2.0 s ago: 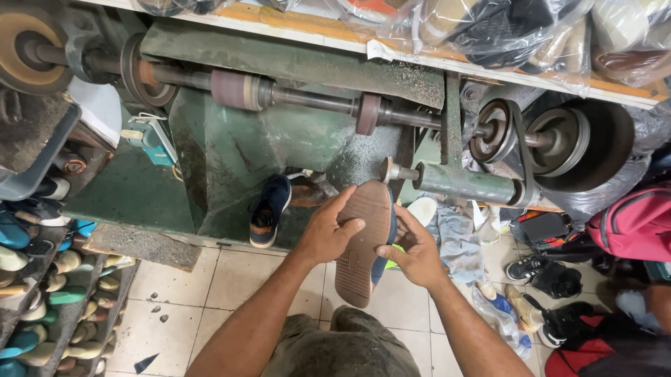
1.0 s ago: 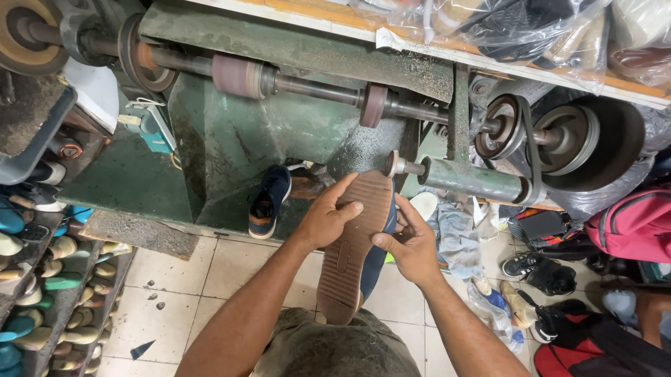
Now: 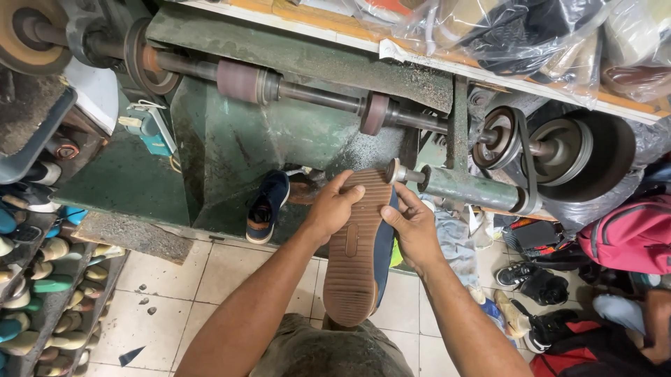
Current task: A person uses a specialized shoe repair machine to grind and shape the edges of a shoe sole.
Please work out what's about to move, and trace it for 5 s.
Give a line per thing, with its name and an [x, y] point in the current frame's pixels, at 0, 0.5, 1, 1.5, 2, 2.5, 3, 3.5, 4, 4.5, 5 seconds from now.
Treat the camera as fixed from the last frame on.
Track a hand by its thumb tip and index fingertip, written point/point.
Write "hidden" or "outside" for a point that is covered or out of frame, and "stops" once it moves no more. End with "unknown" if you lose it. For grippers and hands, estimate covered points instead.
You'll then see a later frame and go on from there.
navy sneaker with brown ribbed sole: [359, 245] [355, 260] [349, 271] [350, 266] [354, 260] [360, 255] [365, 249] [371, 243] [375, 239] [379, 228] [383, 220]
left hand: [371, 187]/[360, 170] [366, 207]/[357, 181] [340, 295]/[336, 241] [342, 283]/[330, 226] [348, 274]/[336, 219] [354, 266]/[342, 215] [360, 259]/[347, 211] [370, 259]/[347, 210] [376, 254]/[353, 207] [386, 242]/[346, 196] [390, 231]/[349, 188]
right hand: [381, 206]/[388, 181] [376, 238]/[391, 198] [384, 256]/[384, 228] [382, 242]/[387, 212] [385, 234]/[388, 205] [387, 223]/[387, 197] [389, 216]/[388, 192] [392, 210]/[386, 188] [391, 206]/[384, 185] [392, 195]/[384, 179] [389, 190]/[381, 179]

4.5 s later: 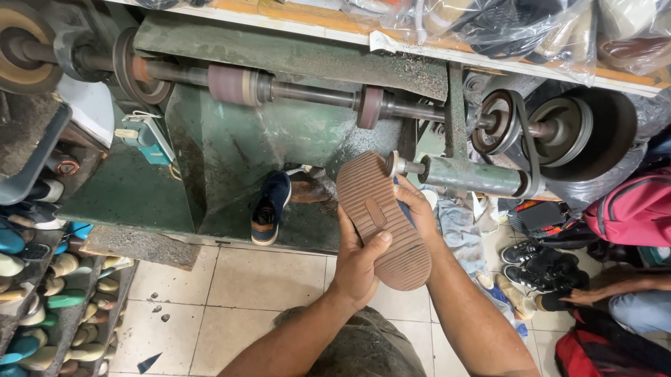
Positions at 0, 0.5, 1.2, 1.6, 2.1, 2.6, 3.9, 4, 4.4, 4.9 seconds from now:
navy sneaker with brown ribbed sole: [381, 219] [384, 211] [378, 199] [377, 195] [375, 191] [375, 187] [375, 198] [376, 217] [367, 260] [365, 265]
left hand: [388, 232]/[346, 189] [391, 221]/[347, 181] [386, 205]/[356, 167] [381, 199]/[356, 164] [378, 190]/[358, 158] [373, 181]/[358, 156] [380, 198]/[351, 165] [385, 226]/[351, 183] [360, 281]/[338, 231] [355, 284]/[337, 232]
right hand: [391, 185]/[382, 170] [389, 180]/[380, 170] [388, 172]/[384, 175] [387, 169]/[387, 176] [393, 171]/[391, 175] [382, 156]/[388, 150] [396, 175]/[395, 171] [398, 194]/[399, 184] [391, 237]/[393, 206] [391, 239]/[395, 208]

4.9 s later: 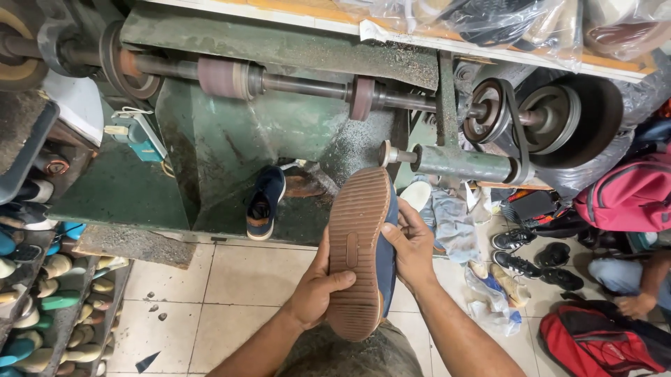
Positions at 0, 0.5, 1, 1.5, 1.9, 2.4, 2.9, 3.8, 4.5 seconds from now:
navy sneaker with brown ribbed sole: [361, 252] [360, 249] [360, 247] [360, 236] [360, 244] [365, 235] [367, 234] [378, 209] [373, 187]
left hand: [351, 271]/[332, 221] [348, 264]/[330, 218] [350, 264]/[333, 215] [351, 246]/[342, 201] [350, 256]/[339, 208] [355, 255]/[341, 208] [355, 251]/[343, 204] [376, 224]/[352, 186] [363, 189]/[347, 160]
right hand: [385, 225]/[389, 196] [382, 218]/[386, 190] [386, 218]/[389, 192] [383, 203]/[385, 180] [384, 212]/[386, 185] [385, 201]/[385, 178] [385, 198]/[384, 175] [389, 175]/[390, 162] [391, 169]/[387, 168]

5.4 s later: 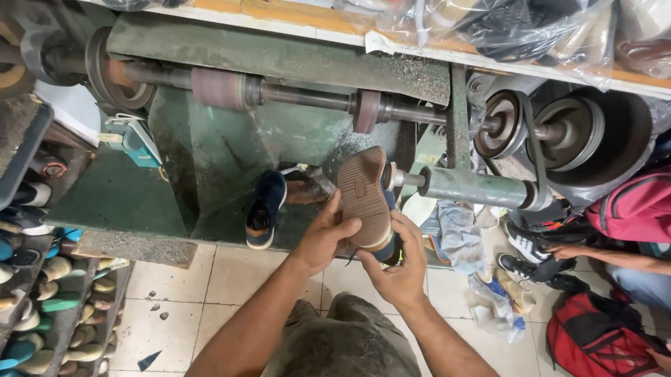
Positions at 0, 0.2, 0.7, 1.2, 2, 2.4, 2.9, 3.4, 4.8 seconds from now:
navy sneaker with brown ribbed sole: [369, 201] [372, 197] [371, 196] [369, 194] [366, 193] [367, 198] [364, 202] [360, 206] [352, 220]
left hand: [364, 220]/[340, 183] [363, 221]/[342, 181] [360, 214]/[340, 178] [360, 202]/[353, 173] [361, 198]/[355, 176] [358, 200]/[352, 181] [356, 204]/[349, 185] [353, 211]/[348, 192] [372, 246]/[348, 209]
right hand: [360, 250]/[393, 220] [363, 251]/[399, 223] [363, 246]/[398, 217] [361, 235]/[394, 205] [366, 230]/[393, 198] [370, 228]/[393, 195] [374, 224]/[390, 192] [380, 221]/[390, 189] [395, 213]/[391, 188]

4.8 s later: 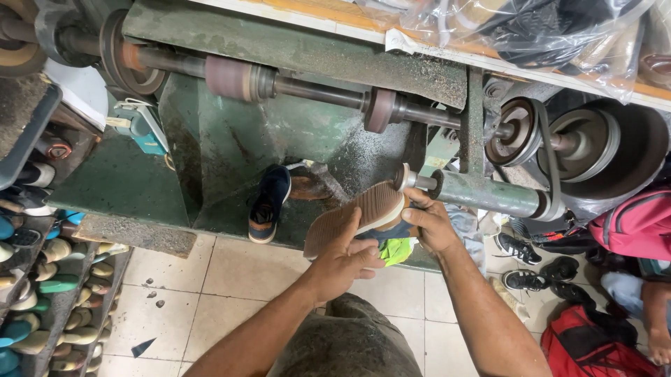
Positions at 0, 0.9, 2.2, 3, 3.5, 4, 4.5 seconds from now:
navy sneaker with brown ribbed sole: [356, 220] [366, 216] [367, 222] [363, 242] [362, 253] [363, 261] [375, 269]
left hand: [377, 248]/[354, 209] [367, 236]/[369, 192] [377, 235]/[365, 197] [384, 242]/[363, 201] [389, 253]/[363, 201] [355, 282]/[340, 228] [367, 309]/[363, 252]
right hand: [400, 215]/[398, 190] [387, 227]/[400, 193] [393, 217]/[397, 188] [401, 214]/[400, 192] [400, 206]/[392, 188] [402, 201]/[389, 194] [403, 197]/[385, 197]

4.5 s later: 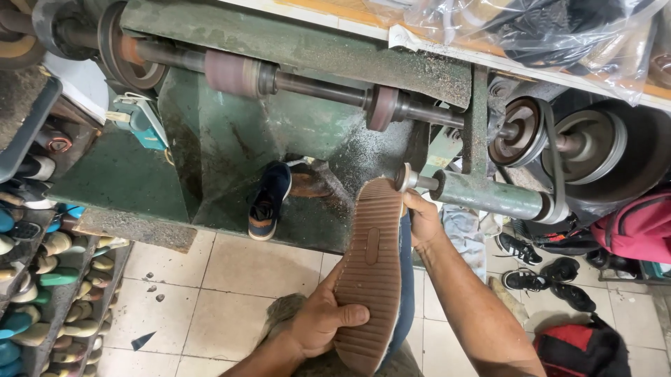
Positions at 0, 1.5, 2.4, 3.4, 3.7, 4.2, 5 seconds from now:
navy sneaker with brown ribbed sole: [374, 269] [382, 240] [372, 221] [355, 269] [355, 269] [361, 272] [382, 255]
left hand: [365, 310]/[362, 252] [378, 264]/[367, 214] [371, 231]/[362, 193] [331, 298]/[344, 244] [331, 300]/[344, 245] [341, 305]/[349, 246] [374, 280]/[367, 229]
right hand: [403, 197]/[385, 196] [399, 189]/[391, 186] [399, 198]/[391, 188] [400, 220]/[394, 186] [400, 217]/[398, 185] [402, 213]/[394, 183] [402, 189]/[390, 190]

